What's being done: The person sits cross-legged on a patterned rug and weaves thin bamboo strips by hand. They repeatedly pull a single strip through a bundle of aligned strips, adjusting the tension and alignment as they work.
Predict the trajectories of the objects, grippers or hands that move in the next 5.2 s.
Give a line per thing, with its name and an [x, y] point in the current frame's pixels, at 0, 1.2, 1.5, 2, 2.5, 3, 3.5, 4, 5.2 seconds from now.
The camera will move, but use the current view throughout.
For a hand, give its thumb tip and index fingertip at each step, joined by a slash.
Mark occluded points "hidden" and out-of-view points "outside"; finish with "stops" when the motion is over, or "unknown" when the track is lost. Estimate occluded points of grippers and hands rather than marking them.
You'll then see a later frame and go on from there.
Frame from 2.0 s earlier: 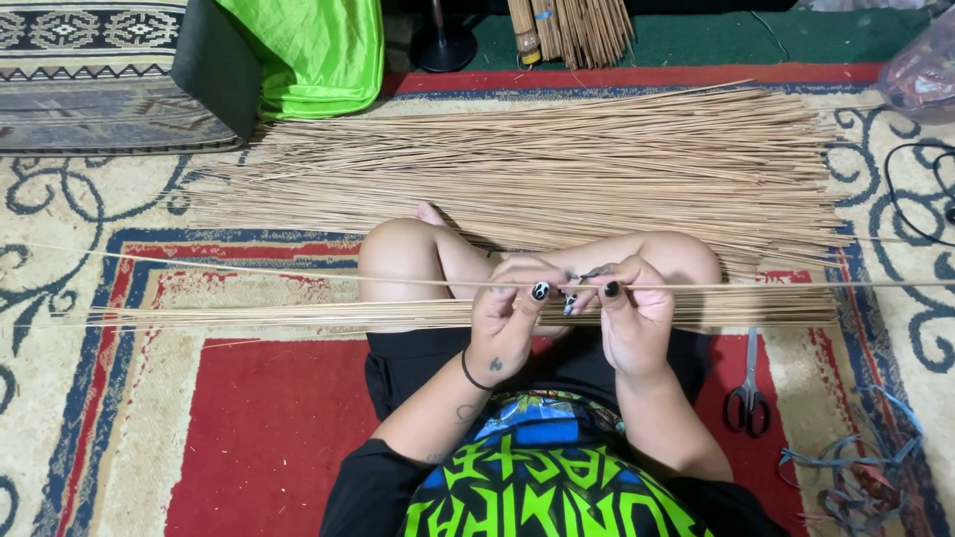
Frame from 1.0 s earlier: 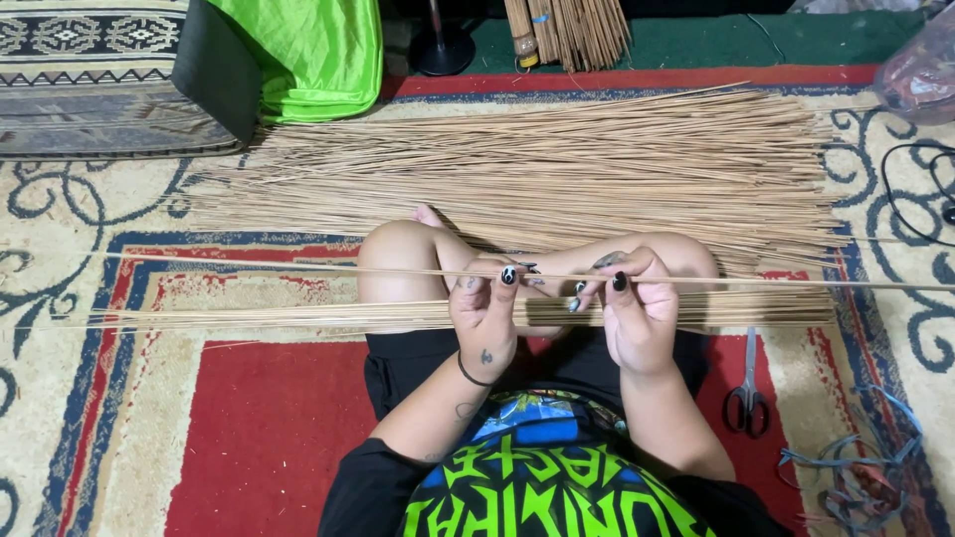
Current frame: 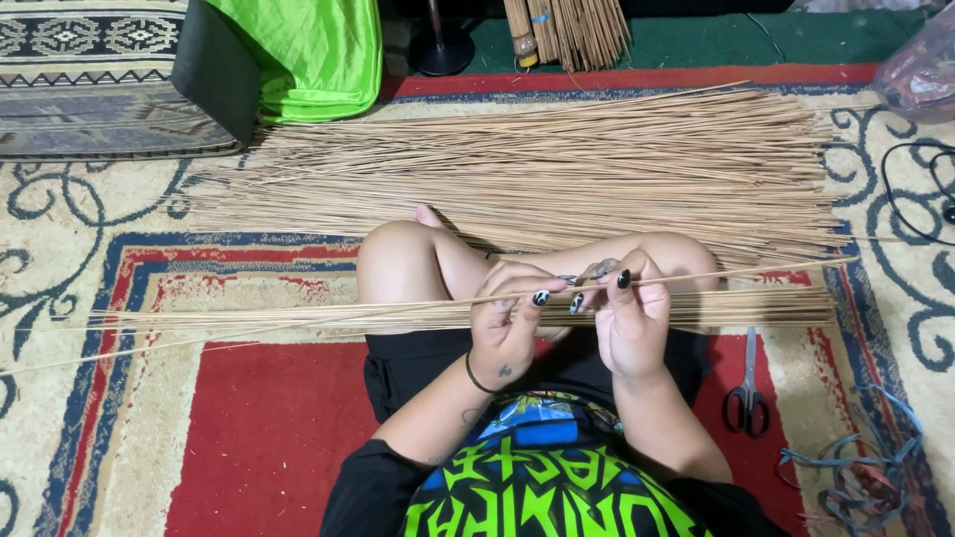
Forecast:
long thin bamboo strip: [440, 303] [402, 309] [385, 282] [379, 281] [356, 318] [341, 295] [340, 314] [348, 296] [378, 308]
left hand: [540, 293]/[562, 283] [554, 297]/[561, 286] [535, 291]/[538, 275] [524, 278]/[541, 277] [544, 294]/[549, 290] [535, 290]/[545, 279] [538, 297]/[551, 273] [509, 279]/[539, 260] [504, 285]/[540, 287]
right hand: [619, 274]/[606, 283] [612, 279]/[605, 292] [624, 277]/[613, 285] [621, 277]/[608, 283] [634, 275]/[616, 276] [635, 280]/[620, 284] [649, 270]/[626, 275] [667, 270]/[638, 269] [644, 280]/[618, 282]

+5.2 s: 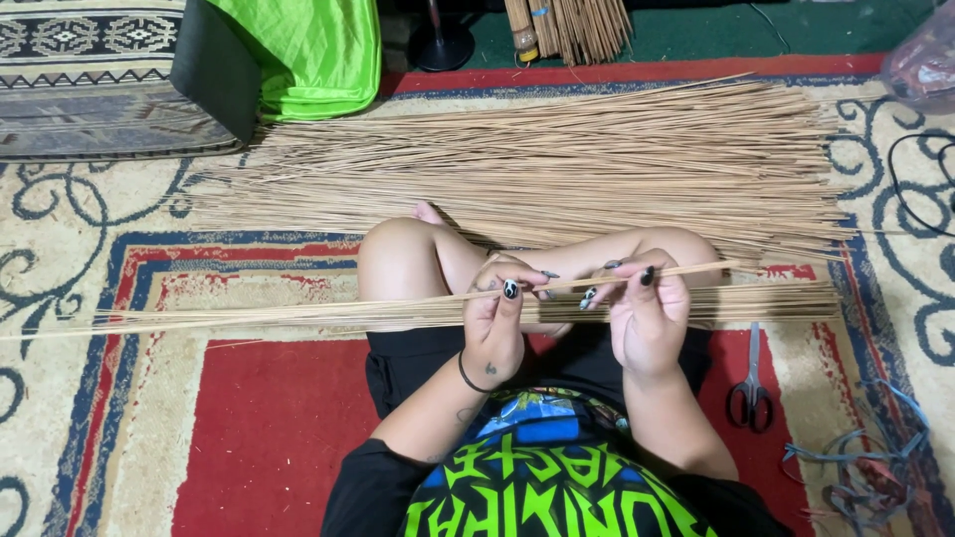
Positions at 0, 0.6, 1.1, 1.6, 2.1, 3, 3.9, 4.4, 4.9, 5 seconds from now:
long thin bamboo strip: [380, 306] [418, 307] [442, 290] [463, 282] [478, 285] [514, 283] [519, 269] [552, 244] [564, 266] [564, 265]
left hand: [506, 282]/[543, 283] [529, 293]/[553, 280] [536, 284]/[553, 279] [496, 278]/[531, 260] [497, 277]/[530, 269] [507, 278]/[537, 276] [457, 268]/[487, 262] [460, 261]/[485, 255] [480, 265]/[503, 262] [468, 258]/[493, 256]
right hand: [648, 277]/[621, 278] [661, 271]/[635, 276] [626, 285]/[609, 283] [658, 272]/[631, 275] [660, 270]/[640, 265] [667, 272]/[639, 271] [646, 269]/[633, 260] [648, 266]/[646, 240] [691, 265]/[663, 256] [691, 271]/[653, 255]

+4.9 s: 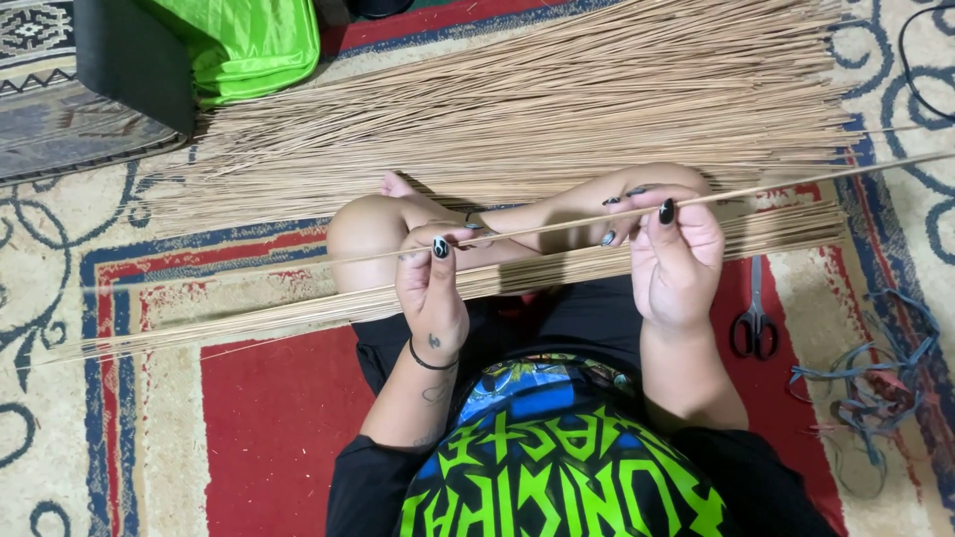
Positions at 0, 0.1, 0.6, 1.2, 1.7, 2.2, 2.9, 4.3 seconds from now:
long thin bamboo strip: [530, 230] [530, 228] [528, 231] [524, 233] [525, 235] [525, 234] [532, 212] [495, 241]
left hand: [438, 244]/[463, 235] [423, 238]/[452, 230] [413, 238]/[436, 236] [404, 244]/[424, 242] [409, 252]/[424, 249] [417, 260]/[439, 255] [420, 262]/[442, 255] [496, 246]/[511, 235]
right hand: [667, 210]/[637, 202] [668, 217]/[626, 203] [646, 225]/[629, 203] [618, 236]/[609, 205] [619, 235]/[616, 202] [620, 225]/[614, 191] [598, 230]/[587, 210] [579, 301]/[558, 219]

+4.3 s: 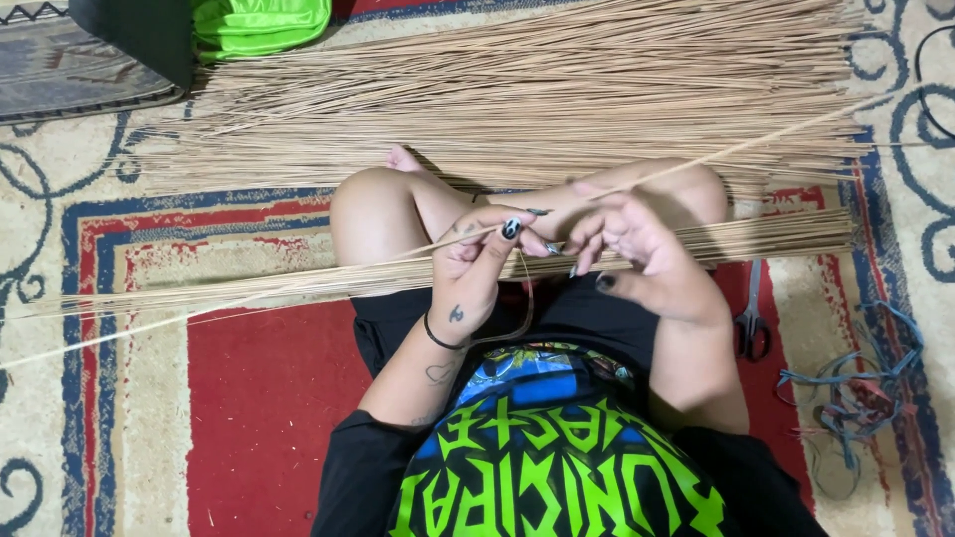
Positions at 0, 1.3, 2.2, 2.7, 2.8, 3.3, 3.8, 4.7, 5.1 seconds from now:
long thin bamboo strip: [515, 221] [531, 236] [559, 234] [559, 235] [552, 235] [563, 227] [551, 233] stops
left hand: [516, 226]/[532, 216] [480, 280]/[474, 207] [453, 235]/[476, 224] [471, 240]/[489, 217] [495, 241]/[506, 219] [468, 234]/[473, 232] [476, 241]/[480, 234] [476, 248]/[482, 243] [487, 253]/[495, 248]
right hand: [596, 289]/[580, 203] [631, 221]/[602, 216] [674, 234]/[660, 230] [648, 243]/[625, 240] [628, 250]/[605, 243] [647, 245]/[618, 211] [643, 241]/[625, 211] [639, 232]/[623, 204] [642, 228]/[626, 205]

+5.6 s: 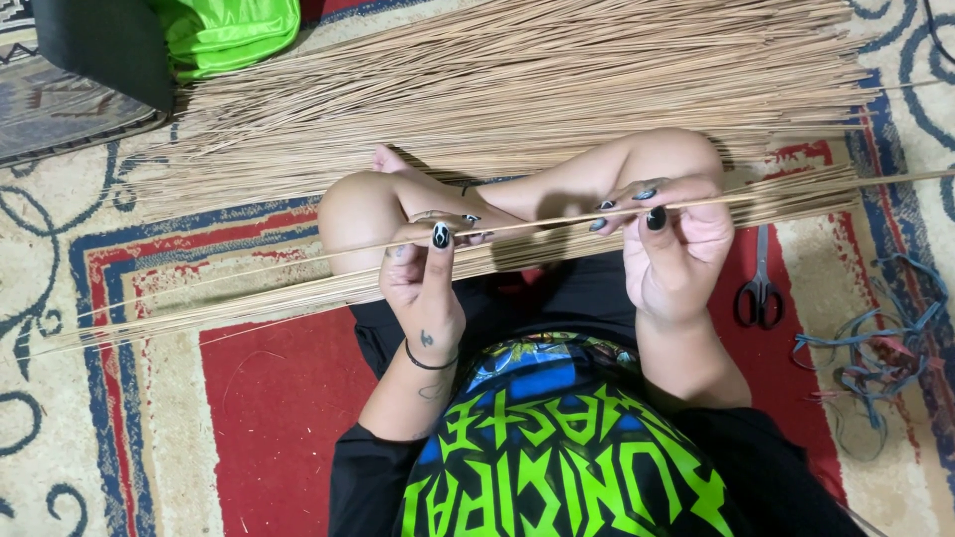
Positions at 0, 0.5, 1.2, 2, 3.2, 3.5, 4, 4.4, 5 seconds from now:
long thin bamboo strip: [530, 224] [574, 227] [572, 228] [576, 233] [569, 213] [572, 213] [565, 230] [563, 242] [568, 245]
left hand: [438, 235]/[447, 242] [552, 237]/[559, 216] [545, 233]/[538, 233] [533, 234]/[537, 229] [522, 268]/[538, 214] [515, 265]/[537, 224] [534, 241]/[529, 232] [535, 250]/[524, 257] [543, 248]/[528, 259]
right hand: [653, 215]/[646, 202] [611, 227]/[613, 213] [596, 223]/[598, 223] [590, 230]/[591, 228] [586, 213]/[583, 208] [588, 208]/[582, 208] [603, 219]/[595, 214] [566, 259]/[586, 223] [573, 260]/[588, 228]

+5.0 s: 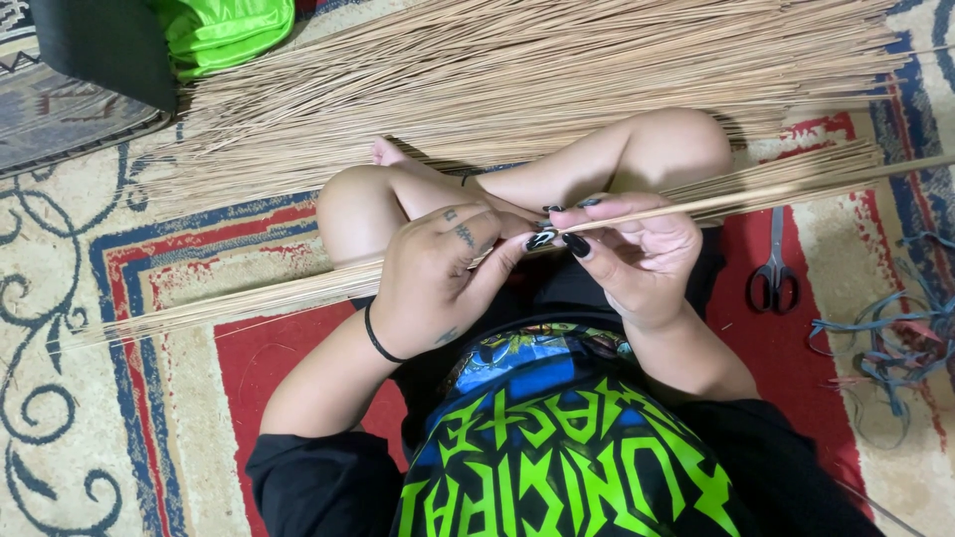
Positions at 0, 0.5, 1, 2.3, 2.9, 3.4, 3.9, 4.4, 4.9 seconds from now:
left hand: [535, 234]/[521, 246] [534, 236]/[528, 243] [531, 237]/[528, 239] [546, 248]/[542, 251] [538, 243]/[557, 230] [533, 235]/[545, 225] [528, 237]/[543, 230] [531, 234]/[540, 228] [527, 232]/[535, 221]
right hand: [571, 245]/[587, 211] [574, 245]/[590, 215] [584, 244]/[597, 207] [581, 253]/[607, 229] [575, 242]/[622, 214] [578, 237]/[633, 222] [586, 233]/[644, 228] [586, 231]/[645, 220] [583, 226]/[647, 214]

